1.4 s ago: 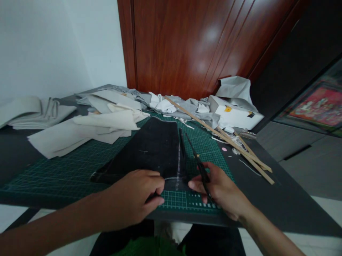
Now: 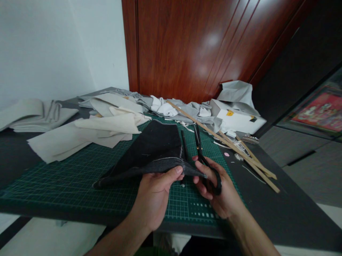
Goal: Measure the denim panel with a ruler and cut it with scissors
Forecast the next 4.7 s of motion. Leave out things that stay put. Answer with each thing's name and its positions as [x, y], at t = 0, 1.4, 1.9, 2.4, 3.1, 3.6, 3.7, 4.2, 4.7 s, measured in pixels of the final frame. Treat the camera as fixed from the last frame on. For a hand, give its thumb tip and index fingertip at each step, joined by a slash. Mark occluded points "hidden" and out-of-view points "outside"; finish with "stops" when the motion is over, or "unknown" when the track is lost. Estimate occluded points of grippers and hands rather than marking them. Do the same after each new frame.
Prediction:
dark denim panel: [154, 153] [160, 129] [156, 109] [166, 132] [169, 134] [171, 133] [170, 133] [170, 131] [149, 108]
black tailor's scissors: [200, 154] hidden [192, 156] [234, 128] [211, 132] [212, 134] [211, 134] [212, 139] [191, 163]
left hand: [184, 168]/[178, 164] [199, 135]/[196, 128] [182, 117]/[180, 110] [194, 144]/[198, 135] [193, 141]/[200, 141] [192, 143]/[200, 142] [192, 142]/[201, 143] [192, 140]/[194, 138] [179, 117]/[176, 102]

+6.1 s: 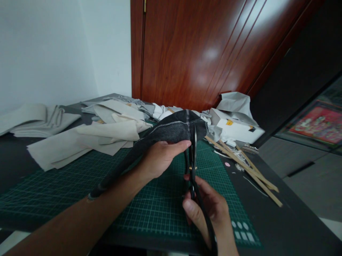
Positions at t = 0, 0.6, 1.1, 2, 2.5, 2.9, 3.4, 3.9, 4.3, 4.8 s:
left hand: [191, 141]/[190, 144] [194, 147]/[194, 150] [196, 150]/[196, 147] [196, 149]/[195, 139] [197, 151]/[196, 145] [196, 150]/[196, 150] [196, 151]/[196, 150] unknown
right hand: [180, 200]/[184, 178] [180, 206]/[183, 180] [185, 209]/[183, 185] [187, 216]/[182, 187] [186, 206]/[183, 182] [187, 200]/[184, 181] [188, 201]/[185, 187] [185, 200]/[185, 190] [180, 203]/[184, 191] [180, 201]/[183, 191]

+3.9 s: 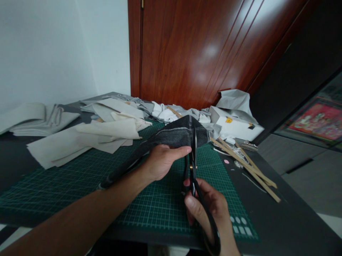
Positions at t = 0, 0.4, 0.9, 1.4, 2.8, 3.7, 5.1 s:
dark denim panel: [165, 136] [165, 136] [165, 133] [165, 133] [169, 142] [171, 147] [175, 142]
black tailor's scissors: [192, 168] [192, 169] [192, 170] [189, 173] [191, 173] [198, 177] hidden
right hand: [183, 196]/[184, 186] [178, 198]/[183, 187] [178, 197]/[182, 187] [176, 202]/[180, 192] [178, 199]/[180, 191] [187, 204]/[189, 195] unknown

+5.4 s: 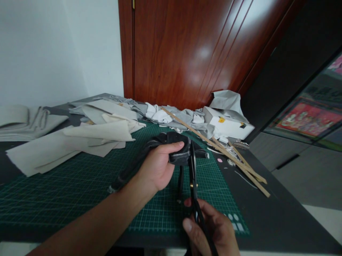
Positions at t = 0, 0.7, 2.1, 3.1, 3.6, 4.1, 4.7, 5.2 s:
dark denim panel: [163, 139] [159, 138] [160, 128] [159, 128] [160, 128] [160, 129] [163, 136] [163, 137]
black tailor's scissors: [193, 186] [190, 185] [187, 160] [187, 163] stops
left hand: [186, 142]/[185, 140] [187, 144]/[184, 129] [185, 135]/[185, 121] [184, 137]/[183, 122] [183, 138]/[182, 121] [183, 140]/[182, 123] [187, 148]/[189, 139] [187, 151]/[190, 140]
right hand: [182, 216]/[181, 206] [177, 222]/[177, 202] [177, 187]/[178, 176] [175, 188]/[177, 182] [174, 190]/[178, 183] [174, 192]/[178, 184] [176, 189]/[179, 182] [178, 191]/[179, 181]

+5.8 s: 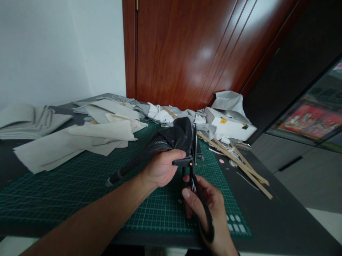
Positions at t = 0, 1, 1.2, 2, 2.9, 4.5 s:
dark denim panel: [167, 139] [166, 139] [166, 139] [169, 136] [160, 131] [146, 145]
black tailor's scissors: [192, 164] [192, 166] [192, 168] [189, 170] [184, 172] [182, 170]
left hand: [190, 153]/[194, 149] [189, 152]/[191, 136] [188, 153]/[191, 134] [178, 141]/[178, 135] [174, 142]/[171, 133] [183, 130]/[178, 132]
right hand: [182, 188]/[182, 181] [180, 188]/[182, 183] [180, 190]/[181, 185] [177, 193]/[180, 187] [172, 203]/[175, 191] [172, 198]/[172, 187]

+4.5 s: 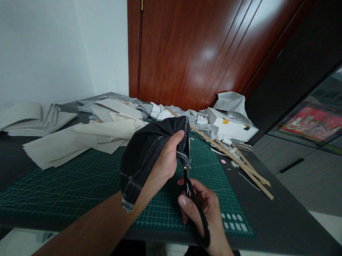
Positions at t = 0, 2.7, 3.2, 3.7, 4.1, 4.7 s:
dark denim panel: [152, 144] hidden hidden hidden [171, 134] [173, 147]
black tailor's scissors: [186, 169] [191, 169] [191, 169] [194, 169] [192, 164] [189, 166]
right hand: [177, 195]/[176, 185] [181, 186]/[179, 182] [180, 185]/[181, 185] [181, 185]/[182, 181] [179, 186]/[182, 180] [177, 190]/[178, 183]

